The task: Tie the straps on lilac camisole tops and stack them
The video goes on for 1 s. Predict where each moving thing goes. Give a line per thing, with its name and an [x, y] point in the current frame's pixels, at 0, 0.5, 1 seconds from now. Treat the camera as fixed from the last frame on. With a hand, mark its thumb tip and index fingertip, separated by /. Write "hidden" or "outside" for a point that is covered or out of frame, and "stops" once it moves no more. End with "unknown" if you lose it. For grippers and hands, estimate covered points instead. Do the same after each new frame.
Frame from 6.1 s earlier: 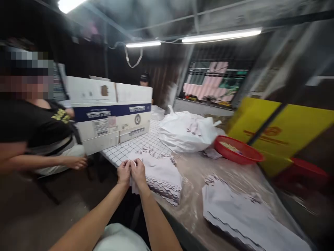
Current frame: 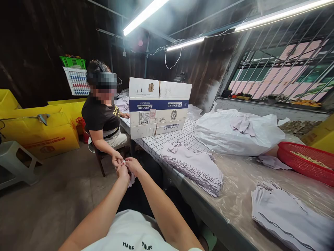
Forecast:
lilac camisole top: [131, 177] [142, 171] [162, 179]
left hand: [127, 158]/[126, 159] [128, 172]/[130, 181] [143, 168]/[141, 166]
right hand: [125, 163]/[123, 161] [148, 155]/[148, 151] [185, 172]/[188, 167]

